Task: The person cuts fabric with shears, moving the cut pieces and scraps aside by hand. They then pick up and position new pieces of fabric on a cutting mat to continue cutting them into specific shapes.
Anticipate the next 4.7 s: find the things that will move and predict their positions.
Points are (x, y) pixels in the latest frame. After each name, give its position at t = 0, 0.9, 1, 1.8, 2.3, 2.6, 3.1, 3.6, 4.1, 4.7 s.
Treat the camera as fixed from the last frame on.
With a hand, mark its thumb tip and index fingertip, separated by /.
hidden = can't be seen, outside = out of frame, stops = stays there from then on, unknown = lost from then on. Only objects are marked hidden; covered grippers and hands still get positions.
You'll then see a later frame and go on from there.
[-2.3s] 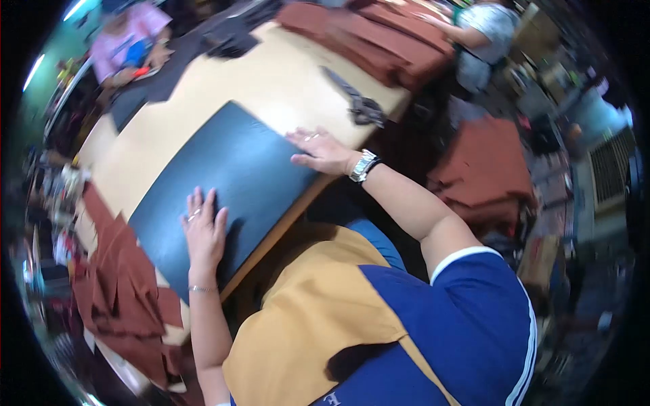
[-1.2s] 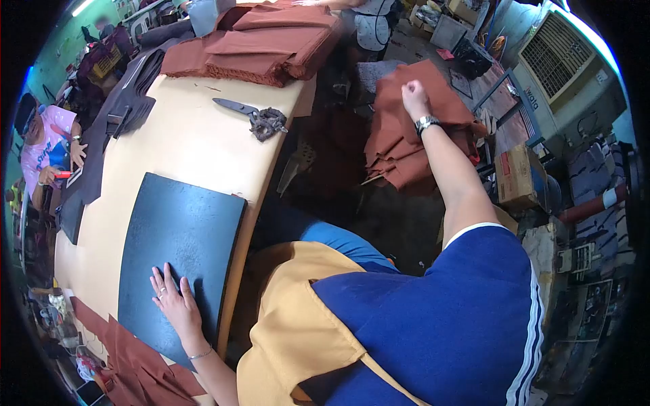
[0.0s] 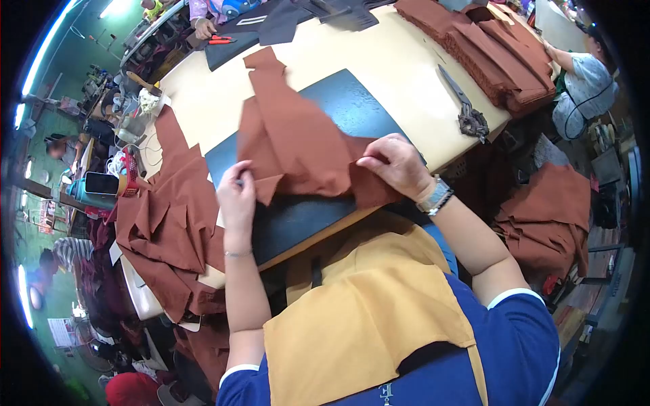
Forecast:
rust-brown fabric panel: (295, 147) (269, 163) (267, 163) (262, 176) (261, 164) (269, 169) hidden hidden hidden (272, 174)
large shears with cloth-wrapped handles: (464, 105) (463, 102) (464, 103) (459, 152) (449, 192) (416, 198) (392, 178) (389, 184) (390, 181) (393, 177)
left hand: (247, 173)/(248, 166) (254, 169)/(236, 135) (253, 174)/(235, 138) (377, 160)/(380, 138) (338, 167)/(348, 138) (364, 143)/(348, 115) unknown
right hand: (363, 164)/(372, 158) (457, 127)/(461, 118) (465, 131)/(467, 121) (468, 169)/(463, 175) (478, 203)/(456, 225) (446, 204)/(425, 226) (408, 187)/(394, 207) (397, 194)/(388, 210) (398, 191)/(388, 206) (400, 189)/(390, 204)

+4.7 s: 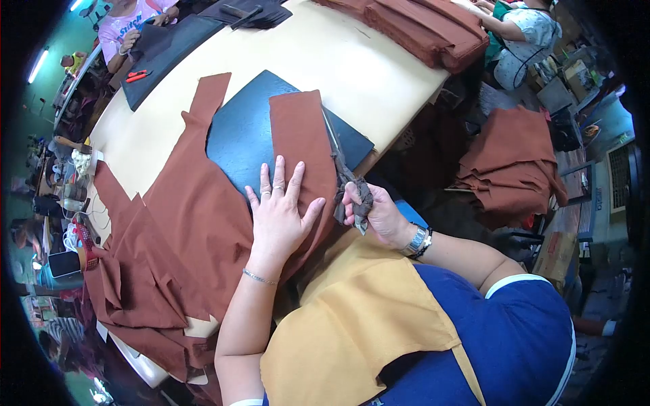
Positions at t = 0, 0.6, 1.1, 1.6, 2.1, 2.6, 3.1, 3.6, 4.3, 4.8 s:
rust-brown fabric panel: (210, 213) hidden hidden hidden hidden (197, 232) (195, 226) stops
large shears with cloth-wrapped handles: (342, 171) (345, 168) (346, 167) (345, 163) (348, 158) (373, 162) (391, 167) (384, 170) stops
right hand: (354, 182)/(347, 200) (355, 177)/(348, 196) (354, 175)/(348, 199) (351, 177)/(345, 189) (355, 169)/(351, 186) (387, 179)/(384, 191) (427, 172)/(415, 197) (411, 176)/(410, 192) (403, 184)/(409, 191) (403, 184)/(410, 191)

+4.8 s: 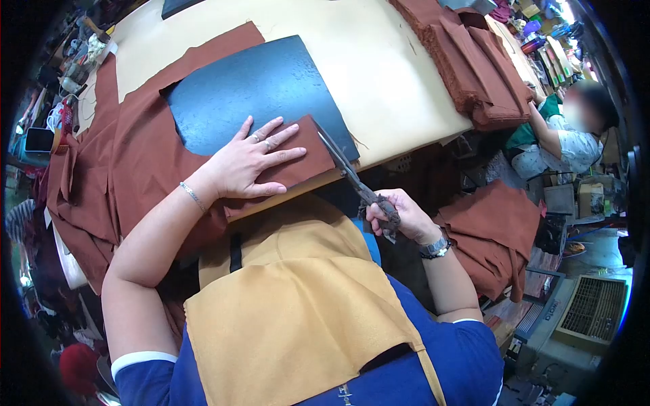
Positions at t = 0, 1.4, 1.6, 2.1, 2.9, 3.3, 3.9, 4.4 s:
rust-brown fabric panel: (158, 158) hidden (251, 96) (208, 88) (199, 114) (203, 118) (198, 117) (198, 125)
large shears with cloth-wrapped handles: (359, 186) (395, 155) (397, 168) (385, 189) (383, 208) (376, 202) (377, 200) (367, 197)
right hand: (368, 209)/(372, 219) (396, 185)/(390, 192) (398, 200)/(394, 205) (393, 217)/(394, 223) (414, 225)/(406, 232) (403, 223)/(404, 226) (403, 224)/(406, 226) (393, 220)/(399, 223)

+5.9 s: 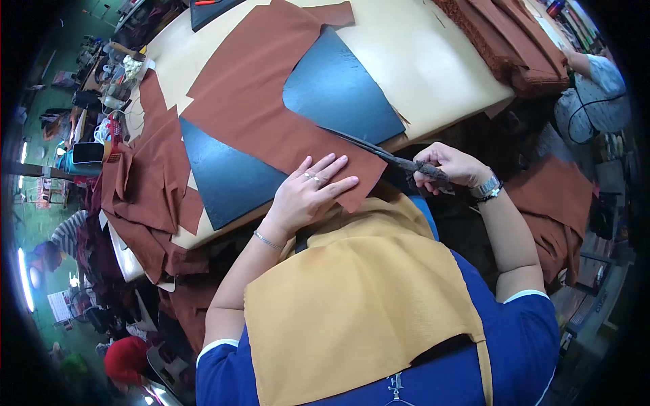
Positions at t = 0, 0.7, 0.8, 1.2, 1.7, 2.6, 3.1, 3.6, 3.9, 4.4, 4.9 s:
rust-brown fabric panel: (254, 96) (256, 98) (260, 96) (258, 97) (257, 109) (260, 105) (253, 107) (251, 104) hidden hidden hidden
large shears with cloth-wrapped handles: (389, 158) (386, 161) (379, 159) (379, 162) (373, 163) (365, 165) (363, 164) (357, 163) (348, 157) stops
left hand: (334, 192)/(354, 179) (335, 202)/(358, 188) (335, 205)/(360, 191) (335, 209)/(362, 196) (342, 223)/(370, 210) (300, 146)/(276, 102) (309, 151)/(277, 110) (295, 136)/(267, 103) unknown
right hand: (416, 179)/(423, 184) (406, 181)/(412, 185) (398, 178)/(404, 184) (394, 180)/(404, 186) (391, 181)/(399, 186) (380, 180)/(386, 190) (380, 179)/(386, 190) (377, 178)/(380, 190) (369, 173)/(375, 187) (368, 173)/(373, 188) (366, 176)/(369, 191)

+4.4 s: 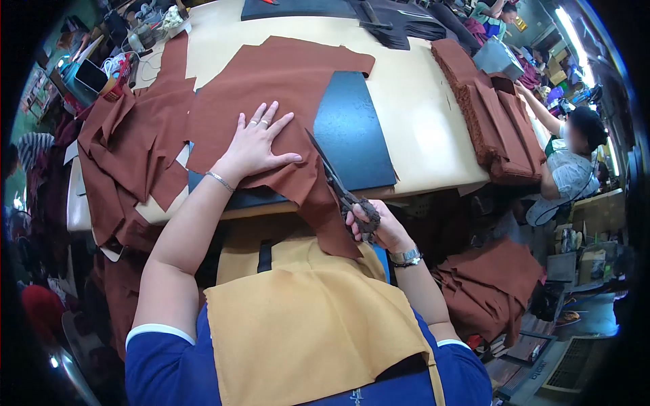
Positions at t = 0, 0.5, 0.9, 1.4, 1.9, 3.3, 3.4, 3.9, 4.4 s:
right hand: (354, 206)/(352, 221) (352, 208)/(348, 223) (350, 208)/(347, 221) (348, 208)/(345, 220) (345, 209)/(342, 222) stops

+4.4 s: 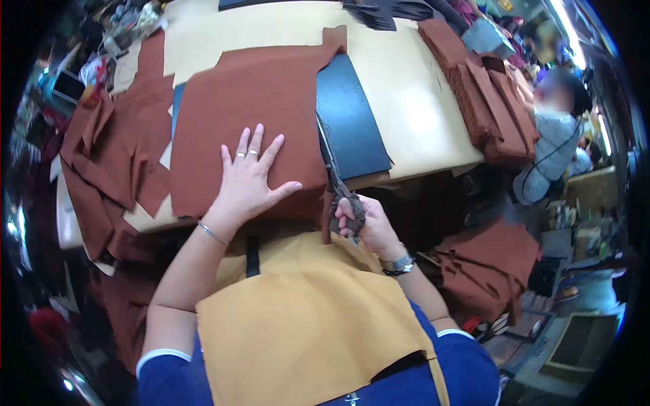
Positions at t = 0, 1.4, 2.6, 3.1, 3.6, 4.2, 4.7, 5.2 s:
large shears with cloth-wrapped handles: (336, 181) (339, 170) (333, 173) (333, 171) (332, 175) (333, 170) stops
right hand: (344, 201)/(339, 211) (338, 185)/(336, 202) (327, 184)/(327, 198) (330, 178)/(328, 197) (327, 190)/(325, 201) (329, 189)/(330, 204) (331, 183)/(329, 198) (332, 188)/(331, 199)

